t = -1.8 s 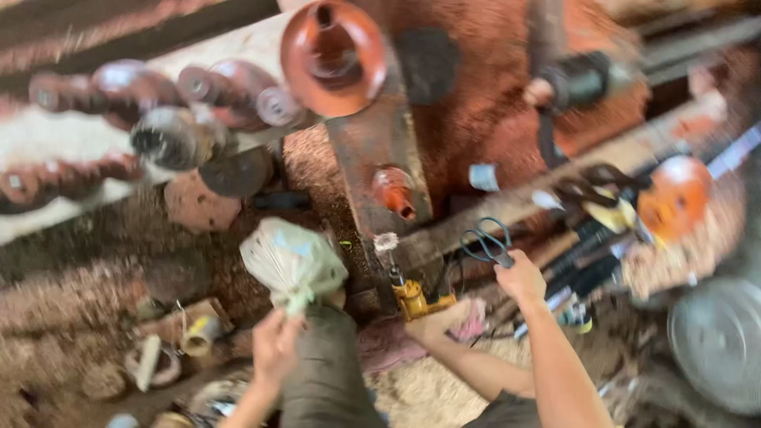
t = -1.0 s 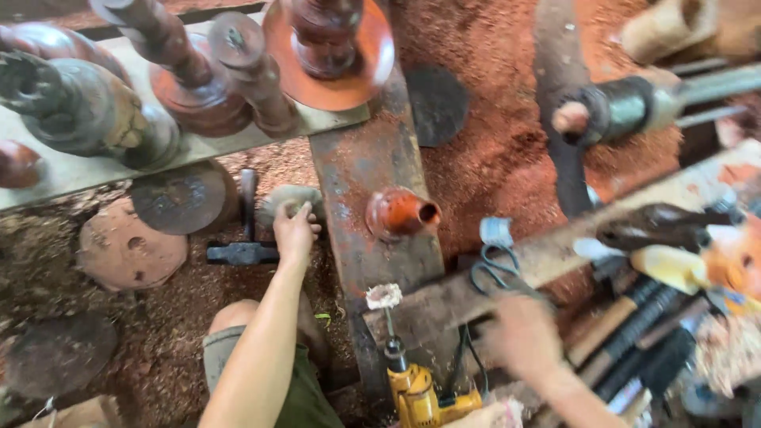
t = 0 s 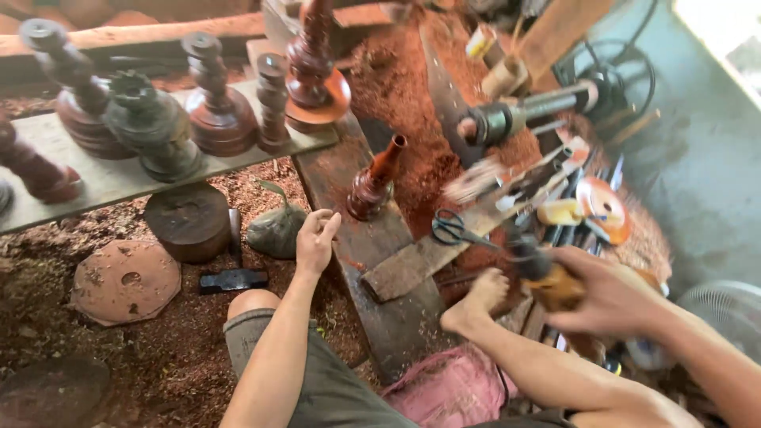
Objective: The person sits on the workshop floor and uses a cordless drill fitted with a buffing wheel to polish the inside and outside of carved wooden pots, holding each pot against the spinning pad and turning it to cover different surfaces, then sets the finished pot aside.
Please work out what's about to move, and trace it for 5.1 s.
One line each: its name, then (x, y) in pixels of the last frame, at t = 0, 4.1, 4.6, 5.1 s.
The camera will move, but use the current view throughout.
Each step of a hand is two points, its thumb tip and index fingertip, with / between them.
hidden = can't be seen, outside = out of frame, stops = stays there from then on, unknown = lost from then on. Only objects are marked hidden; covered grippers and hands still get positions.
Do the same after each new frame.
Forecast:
yellow drill with buffing wheel: (552, 283) hidden hidden (524, 372)
carved round wooden pot: hidden outside (395, 296) (386, 257)
left hand: (335, 215)/(332, 210) outside (361, 284)/(390, 254) (380, 228)/(374, 233)

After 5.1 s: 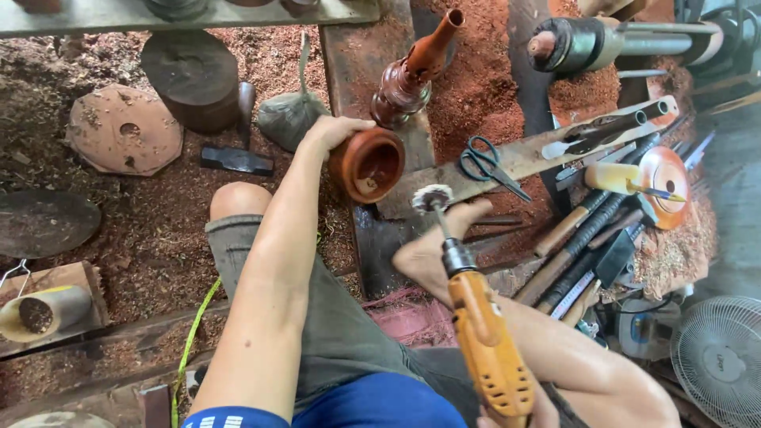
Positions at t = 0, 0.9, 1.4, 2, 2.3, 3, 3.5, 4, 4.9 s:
yellow drill with buffing wheel: (480, 323) (448, 304) (410, 280) (396, 269) (382, 269) (384, 271) (395, 262) (400, 253) (385, 237)
carved round wooden pot: (369, 164) (367, 160) (367, 169) (378, 145) (356, 162) (352, 169) (358, 163) (359, 144) (359, 144)
left hand: (369, 126)/(363, 135) (367, 150)/(379, 131) (371, 154)/(378, 139) (379, 149)/(352, 128) (337, 158)/(312, 155) (332, 163)/(323, 156) (339, 168)/(332, 147) (357, 127)/(367, 136) (335, 115)/(362, 120)
right hand: (475, 411)/(499, 360) (455, 383)/(467, 328) (432, 342)/(437, 286) (417, 324)/(426, 268) (404, 325)/(419, 269) (409, 327)/(417, 272) (410, 322)/(422, 263) (412, 323)/(425, 269) (402, 105)/(376, 107)

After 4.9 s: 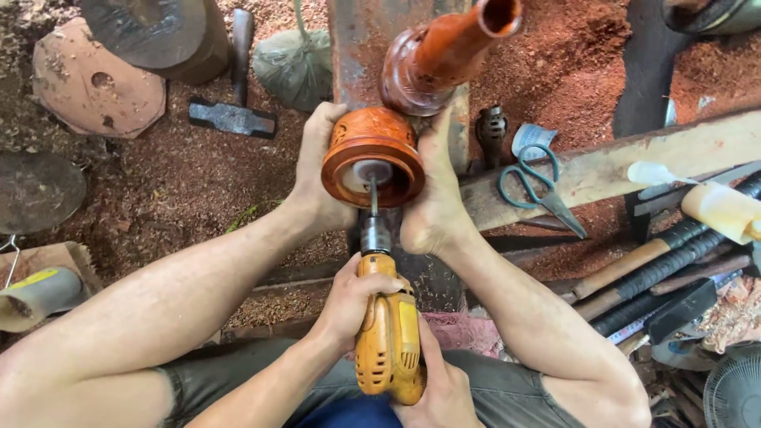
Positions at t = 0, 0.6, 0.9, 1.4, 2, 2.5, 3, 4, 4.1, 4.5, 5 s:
yellow drill with buffing wheel: (384, 315) (372, 310) (375, 315) (371, 334) (381, 314) (374, 317) (369, 336) (364, 311) (363, 310) (376, 324) (374, 311)
left hand: (341, 106)/(383, 118) (340, 100)/(393, 116) (336, 100)/(389, 113) (343, 99)/(395, 117) (342, 100)/(390, 115) (362, 227)/(390, 232) (374, 298)/(376, 282) (371, 277)/(376, 266) (369, 278)/(373, 263) (378, 289)/(381, 271) (382, 276)/(386, 263)
right hand: (449, 109)/(411, 90) (454, 110)/(406, 91) (444, 118)/(418, 89) (453, 111)/(388, 106) (450, 111)/(384, 107) (454, 109)/(408, 85) (454, 112)/(397, 90) (455, 116)/(408, 92) (454, 111)/(399, 93) (448, 115)/(394, 95) (453, 110)/(376, 106)

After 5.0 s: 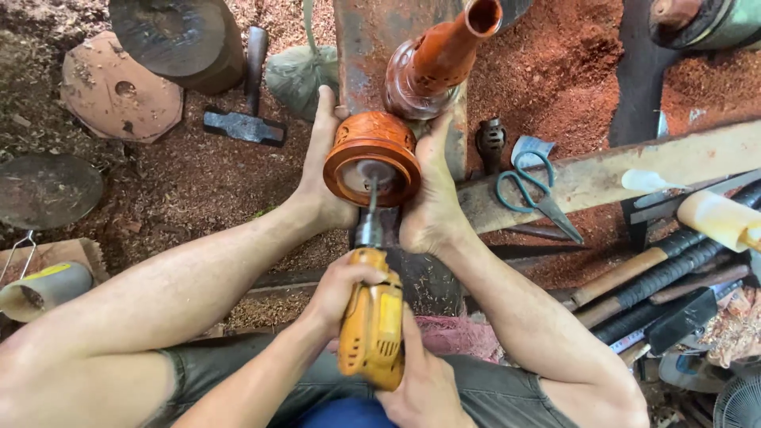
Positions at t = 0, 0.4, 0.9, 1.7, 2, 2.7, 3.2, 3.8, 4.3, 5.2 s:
yellow drill with buffing wheel: (371, 309) (369, 313) (358, 315) (363, 303) (356, 301) (350, 351) (329, 354) (327, 357) (328, 352) (322, 345)
carved round wooden pot: (372, 160) (372, 160) (372, 160) (372, 160) (372, 160) (372, 160) (370, 141) (365, 130) (370, 125) (378, 136)
narrow-necked wooden vase: (439, 59) (439, 59) (439, 59) (439, 59) (439, 59) (439, 59) (439, 59) (439, 59) (432, 27) (411, 11)
left hand: (381, 275)/(385, 263) (380, 280)/(384, 265) (363, 284)/(368, 264) (372, 275)/(373, 259) (366, 271)/(369, 260) (331, 353)/(358, 302) (319, 336)/(342, 305) (315, 338)/(340, 310) (316, 331)/(336, 301) (313, 325)/(337, 303)
right hand: (450, 112)/(376, 108) (450, 116)/(374, 115) (448, 111)/(386, 98) (370, 373)/(401, 296) (371, 378)/(397, 297) (438, 293)/(431, 281) (388, 162)/(428, 137) (457, 91)/(407, 68) (406, 66)/(425, 58) (402, 124)/(410, 102)

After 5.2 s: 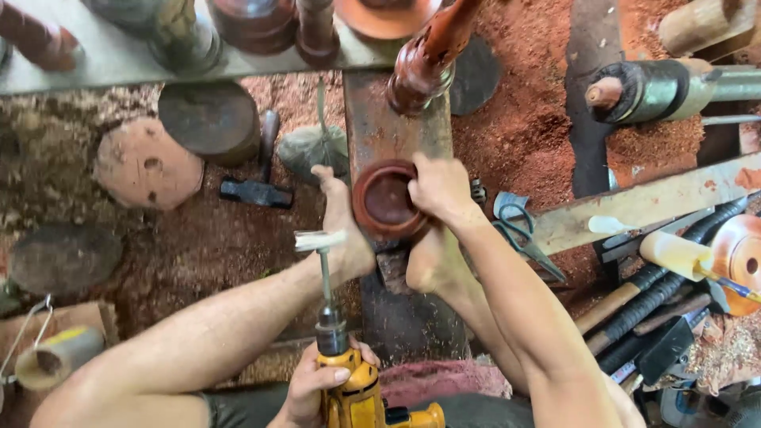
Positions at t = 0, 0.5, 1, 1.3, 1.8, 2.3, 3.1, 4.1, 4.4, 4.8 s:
yellow drill with buffing wheel: (350, 392) (361, 389) (398, 358) (404, 338) (385, 334) (384, 343) (387, 321) (380, 330) (395, 370) outside
left hand: (342, 372)/(361, 351) (361, 362)/(369, 344) (407, 309)/(407, 307) (413, 290)/(422, 302) (387, 286)/(391, 289) (391, 289)/(395, 298) (394, 275)/(397, 281) (387, 282)/(388, 287) (390, 328)/(401, 333) (362, 171)/(396, 167)
right hand: (412, 190)/(417, 172) (404, 199)/(404, 175) (452, 185)/(399, 183) (453, 187)/(396, 186) (449, 180)/(401, 178) (452, 180)/(403, 175) (448, 174)/(396, 174) (447, 177)/(397, 177) (454, 180)/(407, 176) (449, 185)/(407, 178)

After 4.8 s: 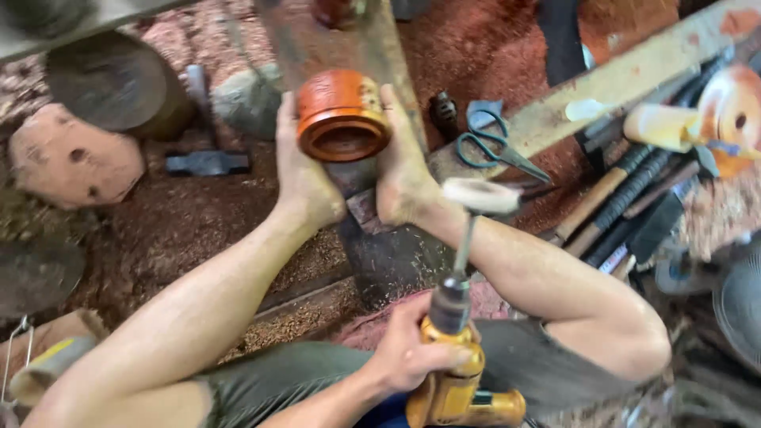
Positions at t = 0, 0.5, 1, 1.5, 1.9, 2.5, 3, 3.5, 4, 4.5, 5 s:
yellow drill with buffing wheel: (449, 366) (388, 372) (347, 289) (336, 281) (346, 278) (358, 281) (354, 275) (338, 279) (353, 296) (347, 274) (321, 352)
carved round wooden pot: (342, 115) (342, 115) (342, 115) (342, 115) (342, 115) (342, 115) (342, 115) (342, 115) (342, 115) (342, 115) (329, 130)
left hand: (285, 101)/(327, 91) (266, 118)/(317, 112) (362, 242)/(369, 242) (360, 227)/(354, 237) (363, 225)/(358, 232) (371, 222)/(365, 233) (370, 223)/(366, 233) (356, 224)/(349, 234) (361, 233)/(354, 241) (356, 221)/(350, 229) (275, 104)/(321, 102)
right hand: (389, 97)/(343, 101) (370, 120)/(336, 111) (375, 115)/(324, 123) (380, 110)/(335, 111) (379, 104)/(329, 114) (379, 98)/(327, 108) (378, 97)/(325, 110) (381, 96)/(330, 104) (387, 350)/(387, 269) (377, 335)/(386, 258) (361, 159)/(385, 109)

